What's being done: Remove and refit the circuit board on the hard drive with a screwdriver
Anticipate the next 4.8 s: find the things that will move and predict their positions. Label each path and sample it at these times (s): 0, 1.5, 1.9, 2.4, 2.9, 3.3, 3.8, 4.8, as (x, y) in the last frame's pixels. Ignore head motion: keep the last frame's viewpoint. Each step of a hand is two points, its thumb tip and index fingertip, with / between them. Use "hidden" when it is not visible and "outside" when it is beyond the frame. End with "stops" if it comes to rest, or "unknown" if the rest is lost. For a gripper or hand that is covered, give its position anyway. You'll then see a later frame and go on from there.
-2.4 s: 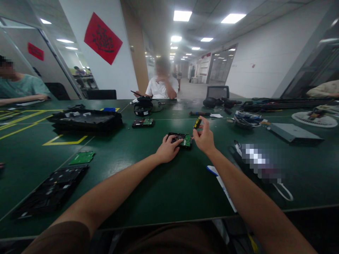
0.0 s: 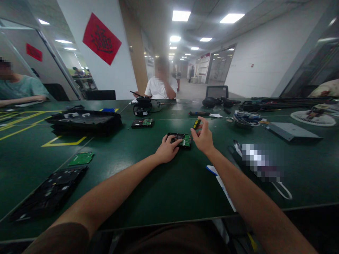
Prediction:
right hand: (193, 129)/(199, 117) (199, 119)/(198, 118) (198, 120)/(196, 121) (198, 120)/(194, 121) (197, 121)/(195, 123) (201, 118)/(195, 122) stops

